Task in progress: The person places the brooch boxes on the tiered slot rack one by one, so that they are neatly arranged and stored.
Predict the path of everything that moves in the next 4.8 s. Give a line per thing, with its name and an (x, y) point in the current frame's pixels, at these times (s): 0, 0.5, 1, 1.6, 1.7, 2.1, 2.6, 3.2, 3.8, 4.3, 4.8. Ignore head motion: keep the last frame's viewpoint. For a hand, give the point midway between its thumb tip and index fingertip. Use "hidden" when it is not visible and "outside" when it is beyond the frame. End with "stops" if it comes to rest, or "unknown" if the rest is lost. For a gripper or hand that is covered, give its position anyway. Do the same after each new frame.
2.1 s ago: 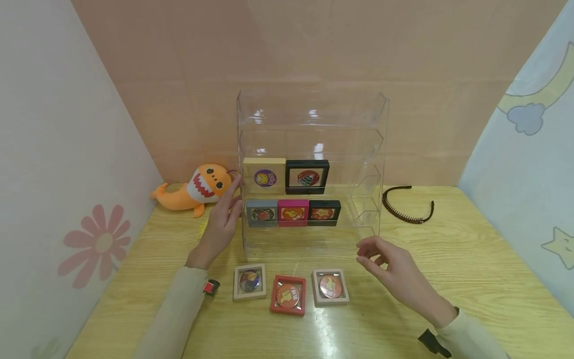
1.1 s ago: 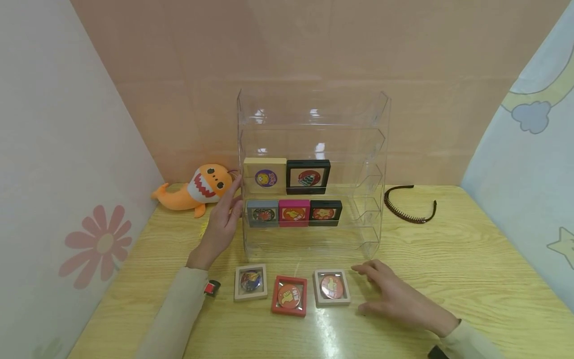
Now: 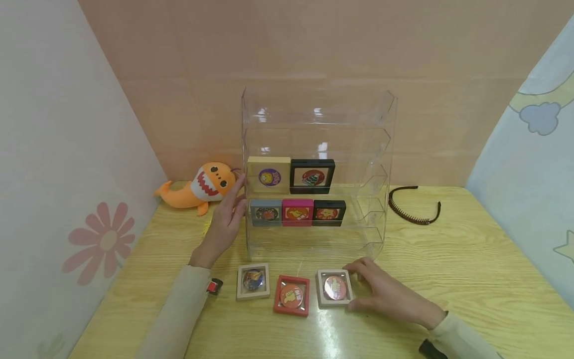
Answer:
white brooch box with orange badge: (335, 287) (338, 290) (339, 292) (343, 286) (346, 283) (357, 266) (371, 243) (378, 212) (373, 199) (367, 199) (362, 208)
right hand: (351, 292) (354, 297) (356, 287) (364, 281) (366, 278) (379, 264) (398, 242) (405, 212) (399, 197) (392, 196) (384, 204)

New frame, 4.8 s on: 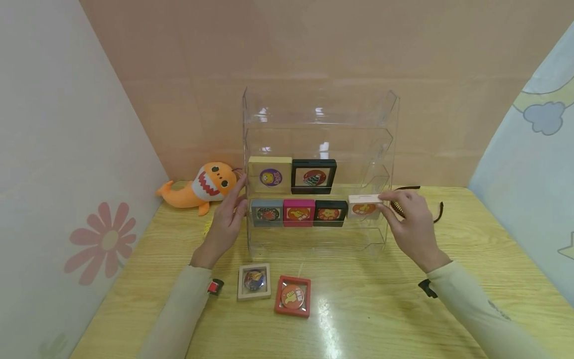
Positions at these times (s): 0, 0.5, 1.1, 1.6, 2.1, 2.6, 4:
right hand: (386, 205) (383, 207) (383, 210) (391, 205) (388, 219) (344, 264) (309, 302)

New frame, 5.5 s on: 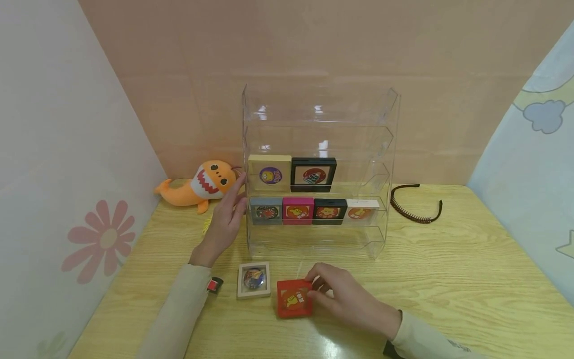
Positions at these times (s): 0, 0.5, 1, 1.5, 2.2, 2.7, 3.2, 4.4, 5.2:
red brooch box: (294, 298) (295, 281) (292, 251) (284, 235) (269, 238) (267, 241) stops
right hand: (310, 294) (313, 278) (309, 251) (300, 237) (283, 239) (282, 240) (281, 241) (288, 268) (270, 282)

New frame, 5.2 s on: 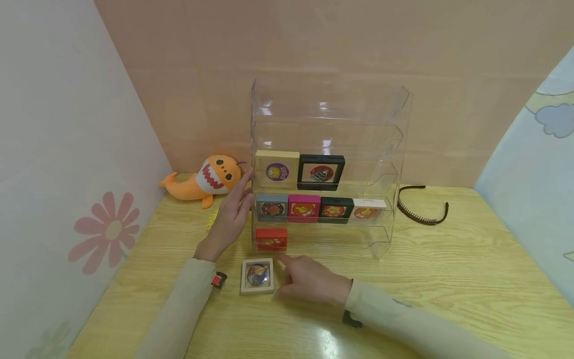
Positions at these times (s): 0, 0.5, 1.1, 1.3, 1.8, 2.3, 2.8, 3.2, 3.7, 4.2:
cream brooch box with dark blue badge: (257, 275) (257, 275) (263, 280) (264, 283) (264, 284) (264, 287) (274, 283) (294, 260) (309, 235) hidden
right hand: (274, 279) (271, 279) (279, 285) (281, 287) (280, 286) (280, 284) (291, 281) (312, 262) (328, 238) unknown

